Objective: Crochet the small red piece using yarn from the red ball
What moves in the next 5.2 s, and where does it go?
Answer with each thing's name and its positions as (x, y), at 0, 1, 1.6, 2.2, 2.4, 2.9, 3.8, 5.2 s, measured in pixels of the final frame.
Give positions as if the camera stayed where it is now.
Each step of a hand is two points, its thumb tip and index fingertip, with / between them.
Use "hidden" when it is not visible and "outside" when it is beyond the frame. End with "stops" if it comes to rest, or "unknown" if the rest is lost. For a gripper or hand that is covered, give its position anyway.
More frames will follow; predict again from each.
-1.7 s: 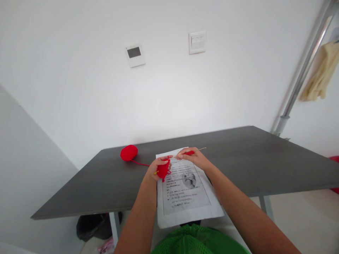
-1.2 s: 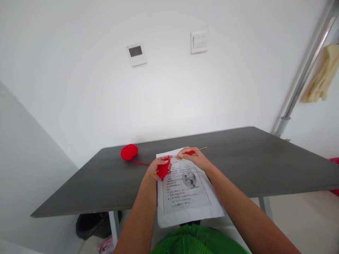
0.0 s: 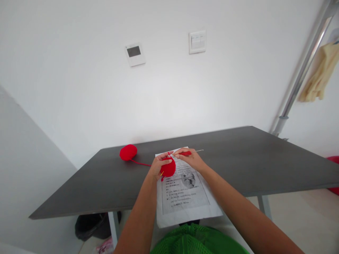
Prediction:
red-handled crochet hook: (186, 153) (189, 151) (188, 153) (183, 159) (180, 161) (182, 161) (180, 162) (182, 159)
left hand: (172, 161)/(173, 152) (172, 159)/(171, 153) (172, 159)/(172, 154) (170, 159)/(170, 155) (172, 159)/(172, 154) (167, 153)/(169, 151) (166, 153)/(167, 154) (167, 156)/(166, 150)
right hand: (176, 156)/(175, 155) (179, 152)/(178, 154) (179, 156)/(177, 158) (176, 159)/(173, 161) (175, 160)/(172, 163) (175, 160)/(170, 158) (174, 160)/(169, 158) (175, 157)/(172, 158)

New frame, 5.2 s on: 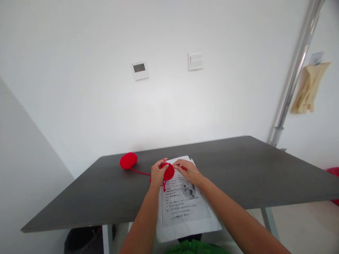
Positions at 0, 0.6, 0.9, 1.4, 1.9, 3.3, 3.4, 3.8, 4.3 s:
small red crochet piece: (167, 171) (171, 175) stops
red-handled crochet hook: (183, 168) (186, 164) (187, 165) (189, 163) (192, 161) (192, 161) (193, 160) (194, 159) (191, 165)
left hand: (168, 165)/(167, 159) (172, 169)/(173, 163) (174, 169)/(174, 163) stops
right hand: (176, 166)/(173, 168) (177, 161)/(180, 169) (178, 160)/(180, 170) (181, 157)/(181, 168) (184, 154)/(182, 167) (184, 156)/(183, 168) (185, 154)/(184, 166) (187, 152)/(186, 164) (181, 159)/(182, 170)

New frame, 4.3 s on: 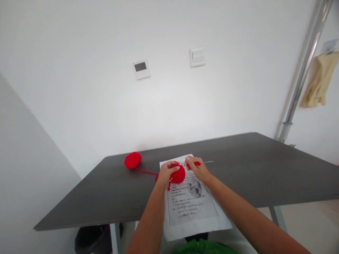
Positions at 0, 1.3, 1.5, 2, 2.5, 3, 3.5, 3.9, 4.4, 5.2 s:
red-handled crochet hook: (196, 163) (197, 157) (196, 157) (192, 162) (191, 164) (189, 167) (188, 168) (188, 168) (191, 166) (192, 164)
left hand: (180, 167)/(179, 164) (180, 166)/(179, 162) (179, 166)/(178, 160) (178, 166)/(177, 157) (179, 166)/(175, 155) (174, 159)/(174, 157) (173, 159)/(172, 160) (173, 160)/(171, 162) (172, 161)/(172, 162) (177, 164)/(178, 165)
right hand: (186, 157)/(187, 168) (188, 151)/(187, 163) (187, 153)/(187, 162) (181, 161)/(181, 165) (181, 163)/(181, 165) (181, 165)/(180, 167) (180, 166)/(178, 167) (179, 166)/(178, 167) (181, 164)/(179, 168) (181, 164)/(183, 173)

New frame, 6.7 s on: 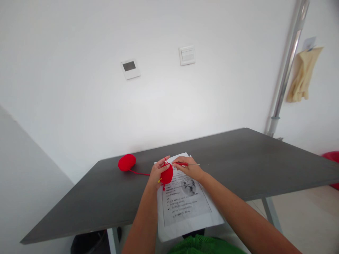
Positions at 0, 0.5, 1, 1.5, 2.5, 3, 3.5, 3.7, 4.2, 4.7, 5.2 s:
red-handled crochet hook: (182, 164) (185, 158) (186, 156) (186, 156) (187, 156) (185, 162) stops
left hand: (170, 165)/(169, 157) (169, 165)/(169, 158) (168, 169)/(171, 162) (167, 170)/(172, 164) (168, 170)/(170, 164) (171, 167)/(170, 163) (171, 167)/(170, 158) (170, 166)/(169, 158) (170, 166)/(169, 158) (170, 166)/(169, 160) (170, 167)/(170, 161)
right hand: (174, 165)/(172, 166) (175, 160)/(175, 162) (177, 158)/(176, 162) (178, 158)/(176, 162) (179, 159)/(178, 162) (174, 164)/(175, 165) (174, 165)/(172, 165) (175, 163)/(172, 164) (175, 163)/(173, 164) (176, 163)/(174, 164) (177, 165)/(175, 168)

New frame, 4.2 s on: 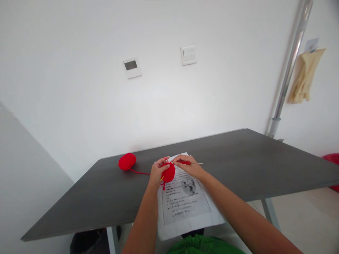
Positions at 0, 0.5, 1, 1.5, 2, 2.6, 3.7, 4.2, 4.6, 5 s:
red-handled crochet hook: (185, 162) (187, 161) (186, 162) (184, 165) (182, 168) (180, 169) (181, 170) (182, 170) (182, 169) (183, 164)

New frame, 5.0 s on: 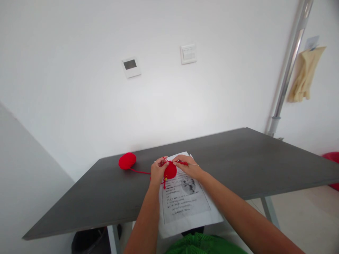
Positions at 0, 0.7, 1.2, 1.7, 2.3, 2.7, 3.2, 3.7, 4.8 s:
small red crochet piece: (169, 170) (171, 173) (171, 174) (169, 171) (169, 171) (171, 172) (168, 173) (165, 176) (170, 174)
red-handled crochet hook: (183, 163) (187, 158) (189, 156) (184, 159) (180, 167) (188, 154) (187, 153) (187, 155) (186, 157)
right hand: (175, 163)/(173, 164) (178, 162)/(179, 163) (179, 162)/(179, 162) (176, 161)/(175, 163) (173, 167)/(171, 167) (179, 152)/(178, 161) (181, 149)/(179, 162) (180, 152)/(178, 163) (177, 154)/(173, 160)

